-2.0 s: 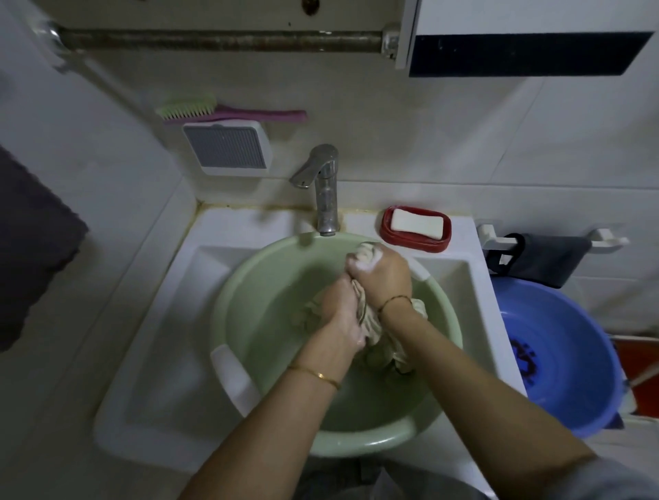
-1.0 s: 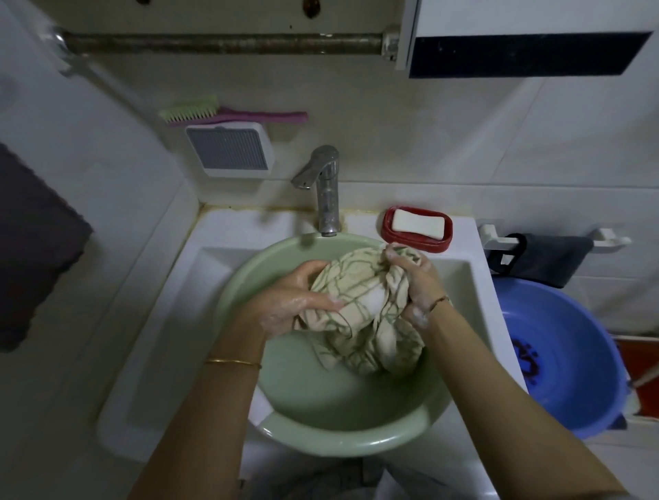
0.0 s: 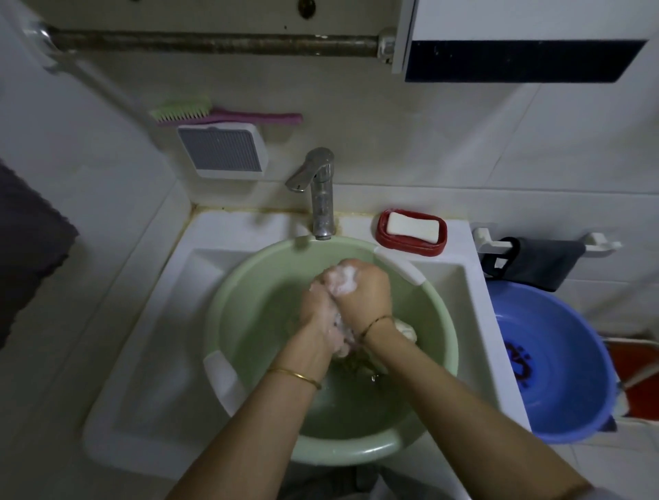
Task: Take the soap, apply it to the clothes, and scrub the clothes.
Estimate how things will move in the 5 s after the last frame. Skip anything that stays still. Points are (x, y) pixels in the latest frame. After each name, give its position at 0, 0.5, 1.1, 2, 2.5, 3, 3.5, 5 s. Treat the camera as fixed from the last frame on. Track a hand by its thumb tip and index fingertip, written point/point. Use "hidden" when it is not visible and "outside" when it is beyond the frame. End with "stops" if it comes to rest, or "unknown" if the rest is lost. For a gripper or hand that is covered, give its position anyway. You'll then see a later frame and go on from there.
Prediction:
cream garment with green pattern: (352, 332) (349, 334) (372, 311) (357, 334) (378, 309) (351, 302) (371, 288) (382, 309)
left hand: (336, 275)/(346, 289) (335, 255)/(354, 268) (359, 278)/(358, 266) (341, 229)/(350, 249) (398, 312)/(367, 265) (349, 231)/(364, 228) (344, 292)/(342, 283) (344, 281)/(343, 266)
right hand: (334, 268)/(335, 282) (340, 269)/(339, 289) (391, 260)/(405, 246) (370, 255)/(361, 270) (400, 244)/(379, 251) (360, 265)/(370, 228) (396, 235)/(400, 239) (394, 239)/(386, 243)

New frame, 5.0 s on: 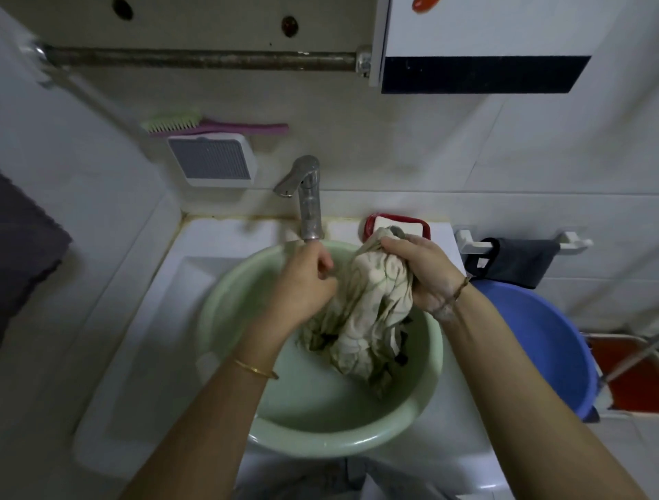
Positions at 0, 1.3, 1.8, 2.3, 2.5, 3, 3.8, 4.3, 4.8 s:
cream garment with green pattern: (369, 307) (327, 314) (350, 341) (341, 345) (337, 336) (351, 342) (351, 343) (351, 327) (361, 321)
left hand: (332, 282)/(331, 268) (309, 252)/(328, 275) (343, 278)/(362, 277) (341, 265)/(351, 275) (327, 249)/(333, 269) (331, 268)/(345, 279) (331, 259)/(351, 272) (354, 291)/(352, 286) (359, 312)/(364, 297)
right hand: (378, 239)/(370, 243) (300, 306)/(318, 315) (338, 260)/(344, 285) (326, 282)/(331, 285) (330, 297)/(346, 300) (335, 252)/(340, 287) (342, 252)/(343, 275) (356, 270)/(362, 275) (360, 242)/(362, 247)

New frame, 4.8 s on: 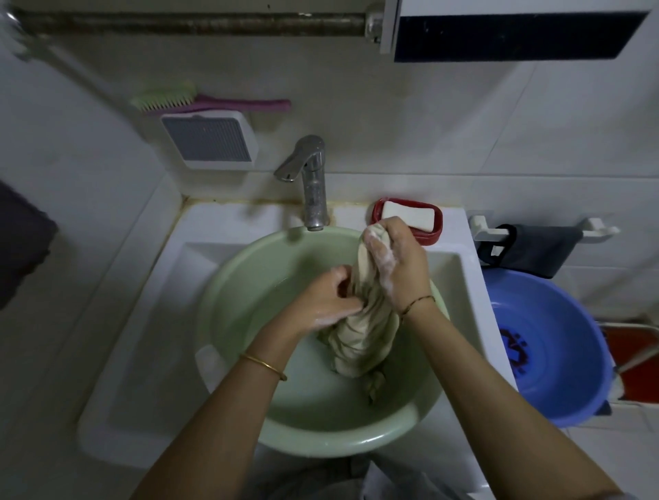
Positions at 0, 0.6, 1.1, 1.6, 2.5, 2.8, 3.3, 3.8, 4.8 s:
cream garment with green pattern: (367, 314) (352, 289) (373, 305) (359, 286) (356, 327) (351, 307) (360, 305) (361, 299) (353, 320)
left hand: (364, 305)/(371, 290) (333, 216)/(338, 221) (345, 351)/(338, 301) (310, 251)/(317, 248) (338, 268)/(357, 270) (346, 254)/(358, 270) (325, 259)/(346, 243) (360, 266)/(345, 228) (321, 252)/(349, 262)
right hand: (367, 231)/(369, 236) (351, 268)/(369, 266) (388, 240)/(366, 266) (416, 252)/(419, 228) (344, 253)/(345, 275) (363, 258)/(367, 262) (351, 269)/(355, 249) (367, 227)/(349, 238) (313, 267)/(328, 273)

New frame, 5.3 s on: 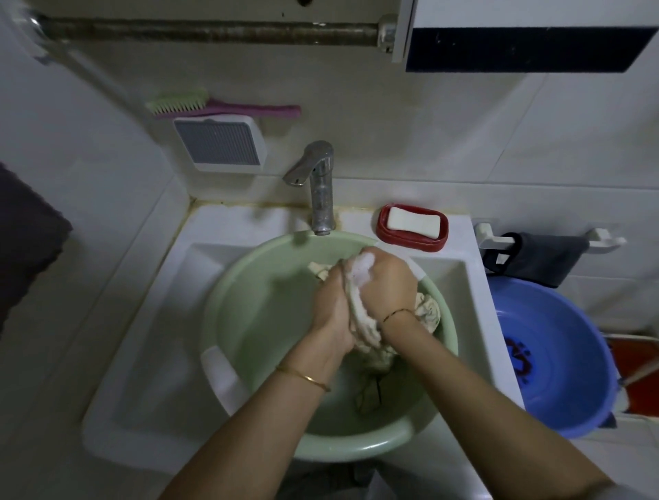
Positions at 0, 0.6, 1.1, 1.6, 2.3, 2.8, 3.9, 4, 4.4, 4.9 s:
cream garment with green pattern: (367, 325) (361, 300) (359, 322) (366, 320) (363, 311) (343, 318) (332, 329) (333, 330) (343, 332) (341, 322)
right hand: (362, 268)/(353, 265) (378, 271)/(394, 252) (295, 284)/(320, 305) (350, 246)/(350, 265) (355, 254)/(346, 256) (387, 291)/(385, 267) (330, 322)/(350, 285) (330, 340)/(344, 295) (344, 307)/(345, 321) (359, 335)/(369, 294)

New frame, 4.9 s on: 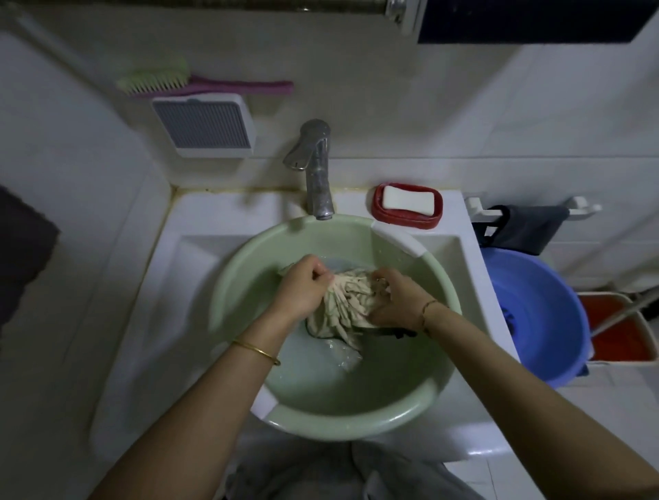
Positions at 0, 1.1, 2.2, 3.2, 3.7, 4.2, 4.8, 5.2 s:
cream garment with green pattern: (348, 304) (328, 291) (329, 232) (334, 343) (337, 333) (337, 328) (337, 334) (338, 328)
left hand: (330, 273)/(326, 279) (312, 226)/(324, 227) (270, 92)/(267, 72) (326, 313)/(316, 298) (323, 302)/(315, 282) (327, 300)/(319, 280) (322, 301)/(308, 276) (328, 271)/(323, 266)
right hand: (366, 315)/(371, 275) (336, 272)/(336, 257) (424, 143)/(376, 137) (339, 315)/(342, 294) (343, 294)/(341, 268) (341, 294)/(341, 268) (355, 287)/(353, 280) (355, 276)/(362, 258)

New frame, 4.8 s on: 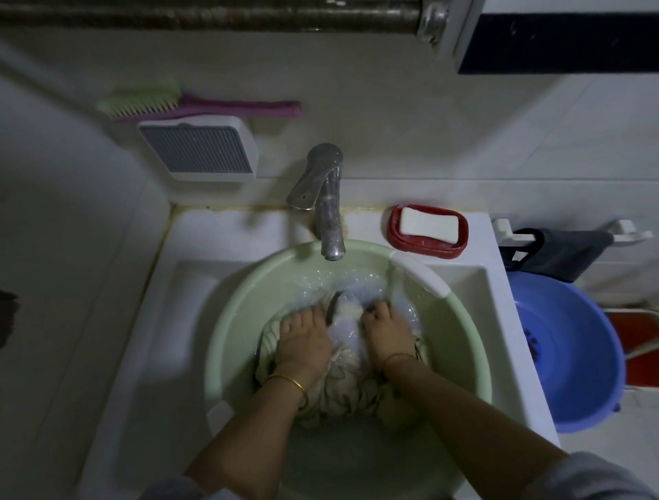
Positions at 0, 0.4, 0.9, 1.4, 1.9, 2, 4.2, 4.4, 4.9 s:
cream garment with green pattern: (345, 371) (347, 377) (357, 340) (366, 318) (342, 354) (338, 352) (323, 353) (333, 350) (331, 365)
left hand: (330, 333)/(316, 303) (337, 311)/(331, 304) (308, 336)/(318, 328) (319, 312)/(334, 317) (331, 389)/(328, 303) (324, 399)/(327, 313) (317, 313)/(327, 320) (325, 307)/(320, 323) (316, 373)/(306, 329)
right hand: (366, 319)/(364, 310) (366, 318)/(376, 298) (365, 232)/(352, 264) (430, 212)/(421, 247) (362, 373)/(367, 306) (351, 375)/(355, 315) (318, 354)/(314, 325) (348, 330)/(351, 303) (372, 368)/(371, 332)

